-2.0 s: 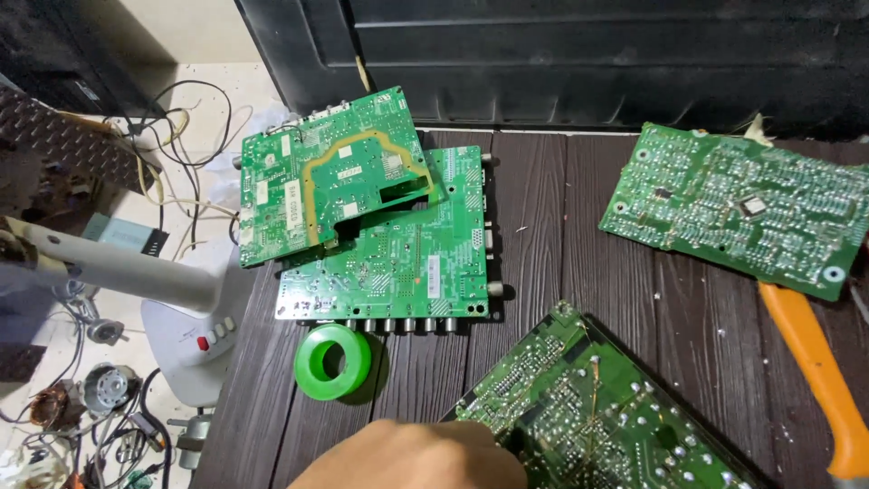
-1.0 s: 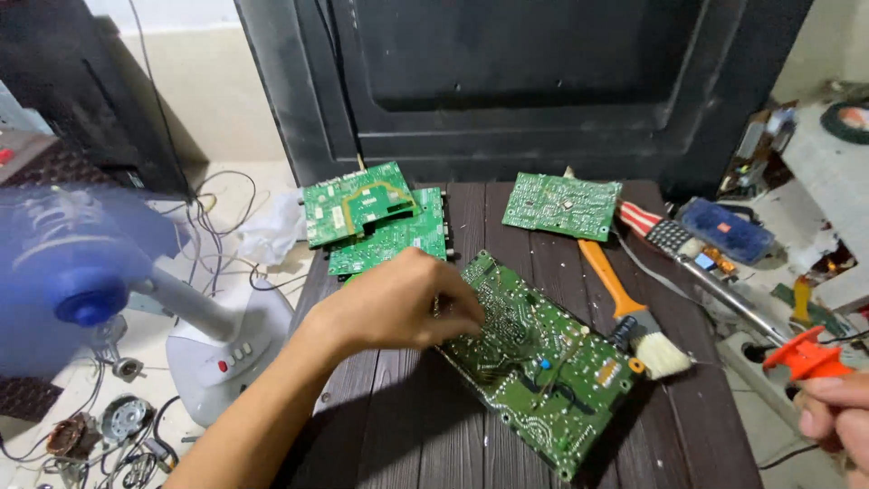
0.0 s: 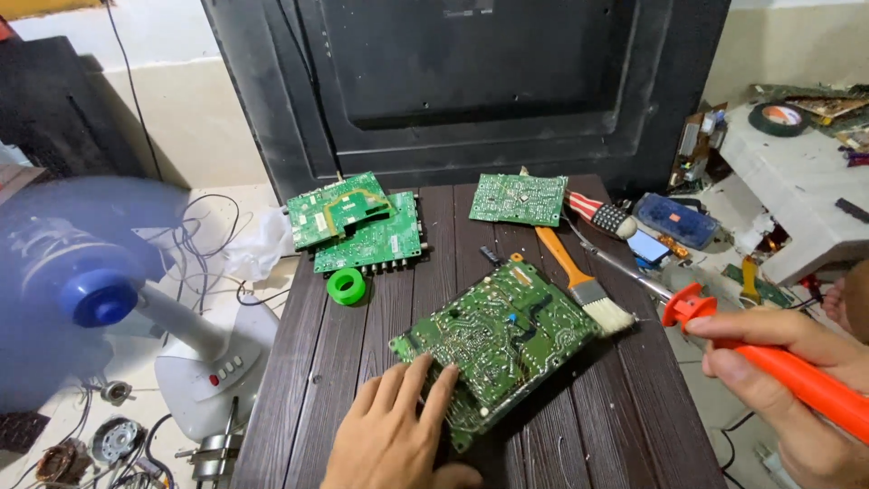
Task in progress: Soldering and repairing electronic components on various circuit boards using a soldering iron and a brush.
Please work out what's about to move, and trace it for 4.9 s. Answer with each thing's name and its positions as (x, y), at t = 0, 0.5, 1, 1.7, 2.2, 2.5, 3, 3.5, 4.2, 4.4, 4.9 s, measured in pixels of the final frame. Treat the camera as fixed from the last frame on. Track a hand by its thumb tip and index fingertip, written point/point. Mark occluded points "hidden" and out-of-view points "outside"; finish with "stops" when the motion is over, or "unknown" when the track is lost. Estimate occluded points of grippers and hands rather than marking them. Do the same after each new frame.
large dark green circuit board: (494, 348) (506, 348) (507, 349) (508, 349) (506, 347) (505, 352) (504, 350) (505, 347) (504, 333) (505, 338) (508, 340)
orange soldering iron: (709, 321) (704, 329) (692, 332) (669, 331) (703, 310) (752, 266) (744, 206) (683, 203) (686, 205) (716, 213) (737, 220)
left hand: (479, 476)/(450, 365) (511, 400)/(499, 383) (489, 365)/(480, 365) (484, 357)/(479, 353) (502, 421)/(449, 285) (478, 416)/(434, 287) (459, 366)/(432, 287) (458, 352)/(437, 278) (467, 386)/(474, 294) (467, 390)/(473, 303) (431, 297)/(410, 247)
right hand: (726, 355)/(698, 323) (718, 360)/(695, 334) (702, 370)/(681, 340) (682, 367)/(663, 341) (722, 346)/(707, 314) (776, 305)/(754, 275) (767, 242)/(747, 211) (697, 229)/(688, 204) (700, 222)/(707, 192) (740, 223)/(741, 211) (770, 208)/(759, 218)

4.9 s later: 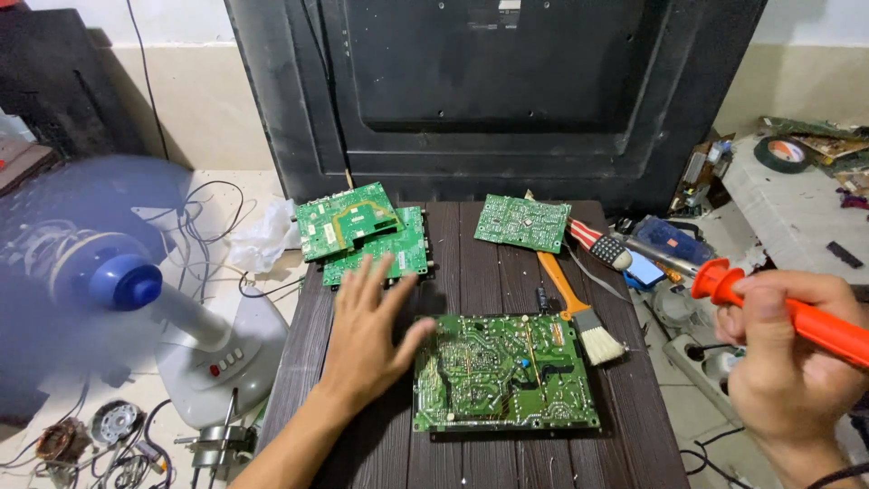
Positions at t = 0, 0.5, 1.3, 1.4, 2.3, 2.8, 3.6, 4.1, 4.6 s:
orange soldering iron: (730, 288) (711, 294) (716, 304) (721, 305) (705, 313) (703, 320) (705, 308) (554, 305) (544, 316)
green solder spool: (355, 299) (355, 299) (392, 336) (398, 342) stops
thin piece of solder wire: (548, 478) (548, 478) (548, 478) (548, 478) outside hidden hidden (506, 351) (499, 359)
left hand: (434, 322)/(417, 272) (388, 312)/(361, 274) (464, 375)/(449, 364) (516, 450)/(507, 446) outside (460, 465)/(465, 459) (481, 310)/(480, 326) (492, 357)/(498, 356) (492, 361)/(492, 355)
right hand: (761, 284)/(751, 288) (738, 291)/(732, 286) (736, 311)/(733, 303) (739, 311)/(734, 307) (731, 334)/(721, 313) (723, 337)/(719, 321) (702, 330)/(695, 307) (518, 369)/(546, 329) (505, 369)/(534, 341)

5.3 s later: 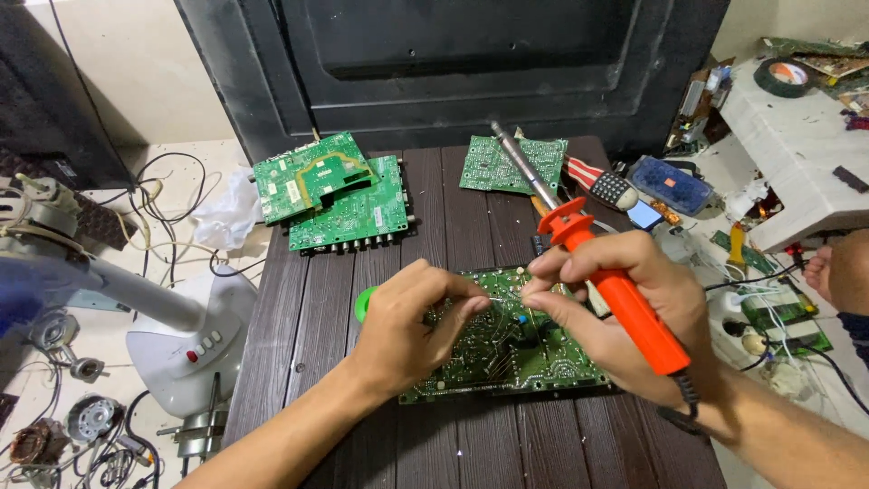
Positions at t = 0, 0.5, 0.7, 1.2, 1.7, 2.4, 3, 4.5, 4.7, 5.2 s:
orange soldering iron: (578, 239) (598, 227) (593, 226) (580, 224) (552, 241) (586, 229) (553, 292) (543, 297) stops
thin piece of solder wire: (506, 300) (503, 282) (502, 279) (497, 278) (483, 294) (445, 260) (448, 270) stops
left hand: (485, 302)/(476, 301) (464, 289)/(458, 288) (466, 288)/(459, 285) (465, 286)/(461, 280) (468, 297)/(463, 298) (432, 255)/(427, 254) (438, 262)/(428, 259) (443, 265)/(434, 261) stops
right hand: (530, 302)/(571, 274) (548, 287)/(591, 257) (544, 285)/(583, 256) (536, 283)/(568, 249) (515, 308)/(539, 265) (589, 249)/(580, 235) (568, 283)/(555, 307) (553, 292)/(543, 313) stops

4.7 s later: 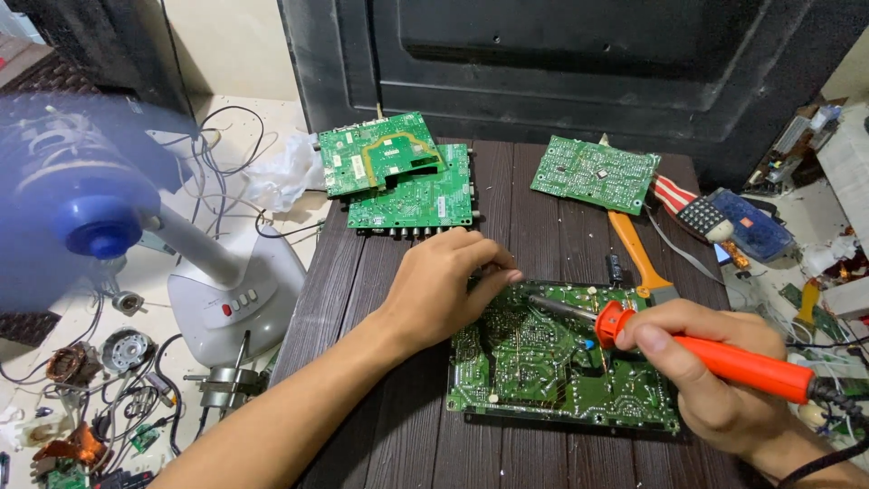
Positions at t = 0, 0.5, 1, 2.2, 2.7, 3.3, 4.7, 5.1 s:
orange soldering iron: (630, 330) (630, 331) (632, 331) (631, 331) (641, 327) (681, 322) (659, 325) (655, 323)
thin piece of solder wire: (527, 285) (528, 286) (528, 287) (528, 290) (522, 276) (530, 263) (544, 286) (543, 287)
left hand: (517, 276)/(507, 270) (519, 278)/(507, 273) (518, 278)/(507, 275) (520, 288)/(510, 285) (512, 269)/(504, 268) (511, 265)/(515, 257) (534, 289)/(531, 279) (536, 288)/(532, 278)
right hand: (648, 329)/(626, 348) (649, 330)/(626, 347) (651, 329)/(629, 348) (649, 326)/(627, 347) (667, 327)/(639, 344) (710, 323)/(677, 343) (675, 318)/(650, 343) (674, 314)/(649, 342)

